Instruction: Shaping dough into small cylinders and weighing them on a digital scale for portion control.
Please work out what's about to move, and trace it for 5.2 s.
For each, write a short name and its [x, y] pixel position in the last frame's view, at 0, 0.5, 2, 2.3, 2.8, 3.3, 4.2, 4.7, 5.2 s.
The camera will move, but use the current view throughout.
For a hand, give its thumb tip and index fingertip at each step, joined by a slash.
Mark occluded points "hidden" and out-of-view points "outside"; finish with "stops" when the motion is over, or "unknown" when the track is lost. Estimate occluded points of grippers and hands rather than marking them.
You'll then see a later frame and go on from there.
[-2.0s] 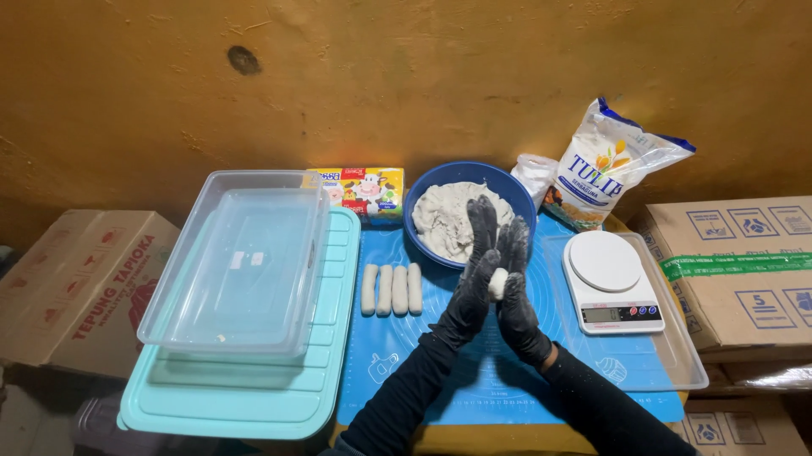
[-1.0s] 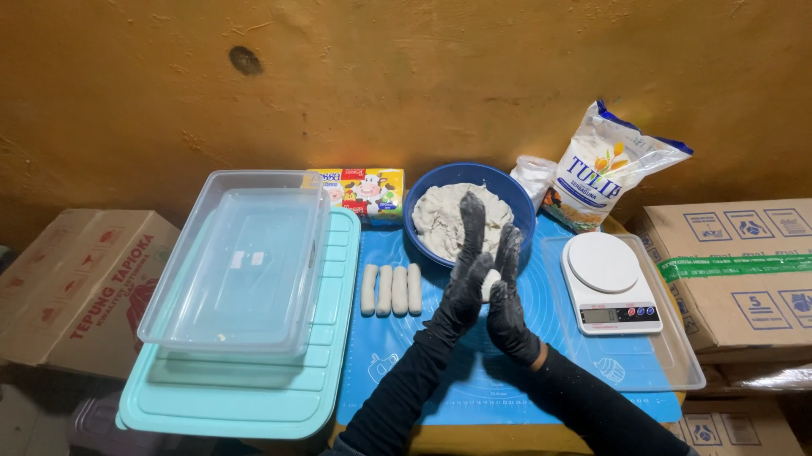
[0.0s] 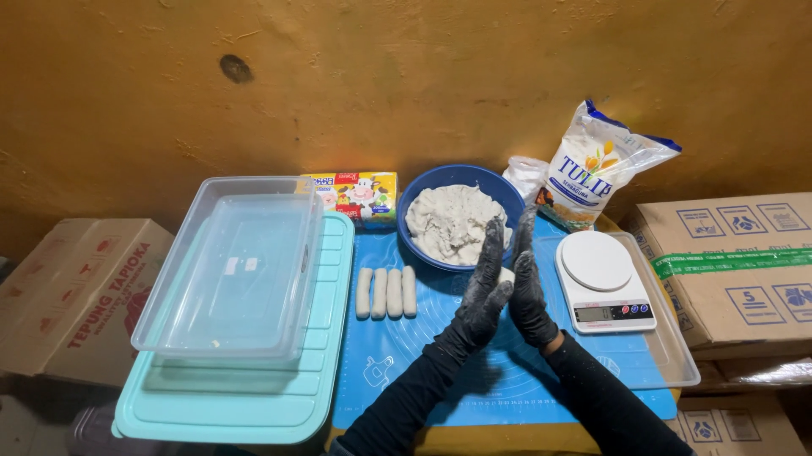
small piece of white dough: [506, 277] [482, 280] [491, 272] [478, 286] [493, 283] [506, 280] [509, 279] [510, 279] [483, 279]
left hand: [517, 278]/[498, 224] [478, 245]/[473, 208] [508, 275]/[489, 220] [473, 259]/[470, 217] [498, 268]/[489, 222] [504, 268]/[502, 230] [488, 258]/[483, 217] [505, 266]/[507, 233] [496, 259]/[494, 227]
right hand: [528, 266]/[544, 239] [512, 268]/[528, 242] [505, 241]/[511, 216] [481, 302]/[497, 247] [507, 244]/[516, 224] [514, 240]/[521, 215] [498, 264]/[514, 246] [509, 256]/[520, 225] [478, 289]/[494, 243]

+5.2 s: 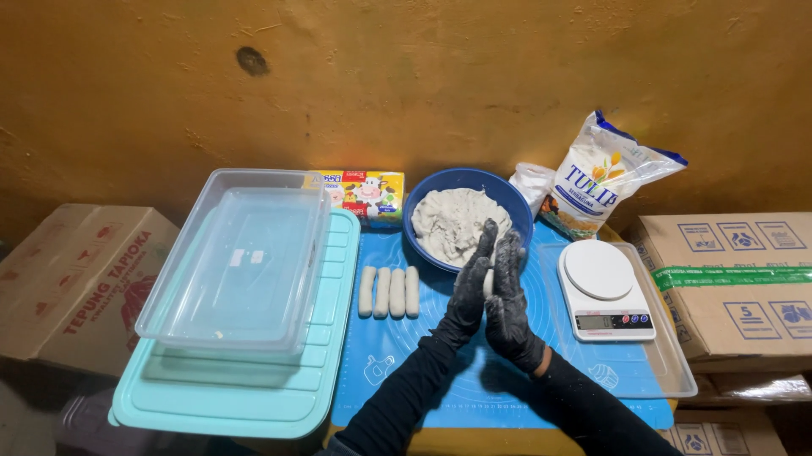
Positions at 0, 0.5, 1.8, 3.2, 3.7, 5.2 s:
small piece of white dough: [488, 284] [488, 283] [489, 282] [524, 269] [479, 238] [597, 262]
left hand: [502, 264]/[502, 232] [487, 251]/[478, 212] [490, 259]/[485, 220] [526, 280]/[523, 239] [489, 245]/[468, 213] [471, 248]/[462, 219]
right hand: [482, 293]/[500, 248] [508, 259]/[515, 242] [488, 278]/[495, 246] [547, 252]/[561, 241] [482, 268]/[507, 220] [587, 271]/[608, 245]

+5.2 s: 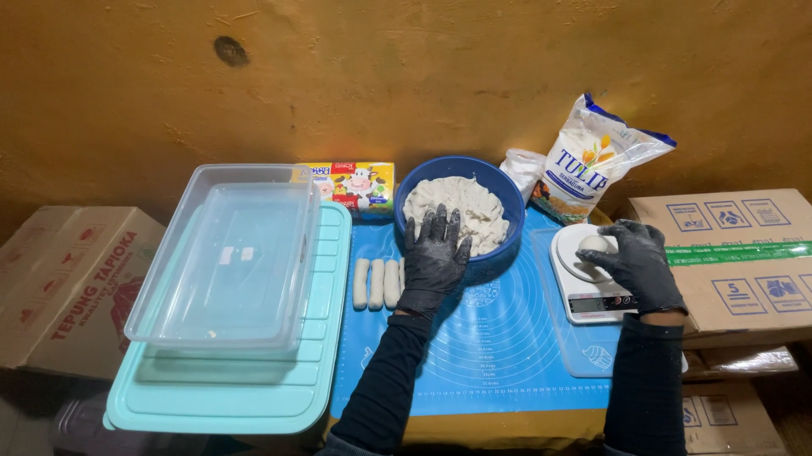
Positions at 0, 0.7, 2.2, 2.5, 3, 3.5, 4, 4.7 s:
small piece of white dough: [593, 250] [591, 251] [590, 250] [620, 206] [495, 252] [485, 253] [493, 258] [488, 261]
left hand: [467, 239]/[458, 210] [467, 239]/[457, 210] [468, 239]/[459, 209] [468, 239]/[458, 208] [475, 218]/[463, 179] [492, 236]/[481, 192] [497, 244]/[496, 214] [486, 237]/[471, 193]
right hand: [583, 259]/[603, 232] [705, 218]/[688, 212] [583, 260]/[594, 230] [608, 217]/[635, 191] [491, 270]/[504, 235] [479, 245]/[488, 201] [490, 261]/[514, 239] [479, 270]/[499, 245]

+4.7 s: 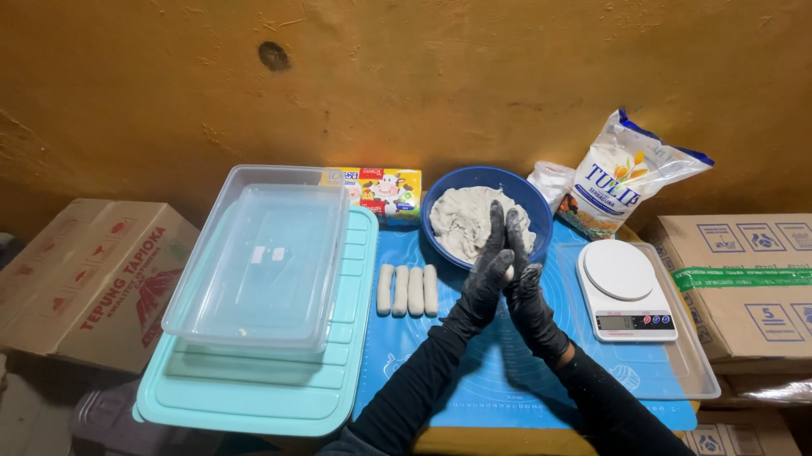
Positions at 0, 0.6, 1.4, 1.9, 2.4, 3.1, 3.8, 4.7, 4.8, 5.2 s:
small piece of white dough: [509, 272] [529, 273] [484, 255] [532, 238] [507, 306] hidden hidden hidden [501, 336] hidden
left hand: [511, 248]/[496, 204] [542, 261]/[522, 212] [448, 211]/[451, 191] [492, 228]/[496, 213] [519, 269]/[520, 250] [509, 350]/[504, 316] [513, 372]/[507, 331] [506, 357]/[499, 314] [507, 384]/[499, 339] [505, 336]/[492, 298]
right hand: [497, 280]/[519, 257] [555, 249]/[551, 221] [483, 261]/[491, 234] [546, 225]/[520, 215] [503, 316]/[500, 288] [508, 356]/[503, 317] [509, 376]/[506, 333] [511, 365]/[502, 318] [510, 389]/[505, 343] [506, 348]/[498, 300]

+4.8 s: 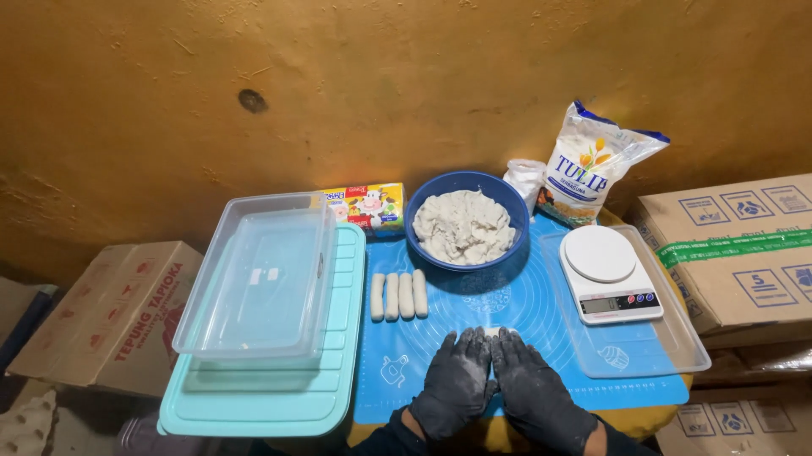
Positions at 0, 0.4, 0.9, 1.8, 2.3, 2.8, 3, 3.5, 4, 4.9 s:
small piece of white dough: [491, 333] hidden hidden [487, 313] [483, 316] [482, 326] [482, 315] [483, 325] [494, 333] [485, 321]
left hand: [500, 378]/[490, 336] [495, 333]/[481, 298] [497, 347]/[487, 309] [489, 316]/[472, 287] [485, 324]/[474, 317] [475, 321]/[473, 310] [471, 323]/[465, 305] [467, 337]/[459, 316] [457, 282]/[450, 277] [456, 272]/[452, 249]
right hand: [505, 383]/[495, 339] [499, 344]/[486, 298] [507, 350]/[487, 311] [503, 317]/[489, 285] [506, 342]/[486, 302] [504, 359]/[489, 321] [498, 334]/[483, 298] [496, 353]/[483, 311] [501, 374]/[486, 334] [456, 363]/[471, 311]

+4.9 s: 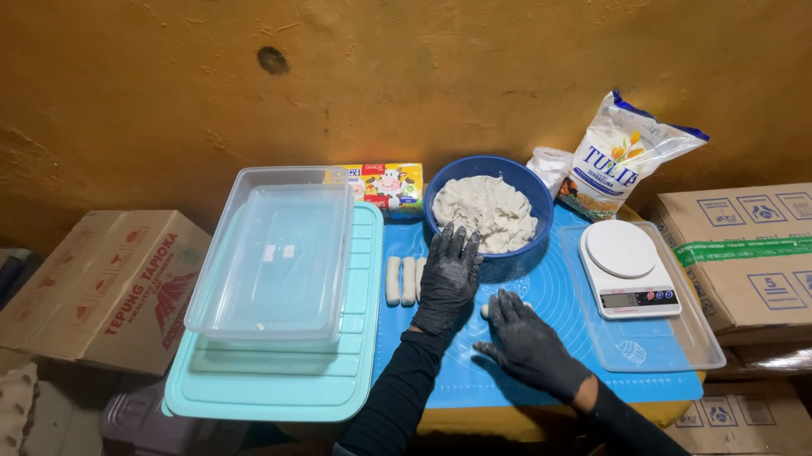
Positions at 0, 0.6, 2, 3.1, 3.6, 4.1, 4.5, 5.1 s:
left hand: [480, 258]/[477, 234] [482, 257]/[479, 236] [498, 316]/[494, 293] [502, 317]/[494, 287] [503, 320]/[497, 289] [500, 315]/[494, 290] [495, 313]/[486, 292] [492, 313]/[483, 293]
right hand: [474, 349]/[490, 298] [478, 370]/[493, 320] [513, 314]/[511, 288] [514, 315]/[513, 285] [506, 315]/[505, 283] [508, 310]/[505, 289] [511, 310]/[510, 290] [516, 312]/[519, 292]

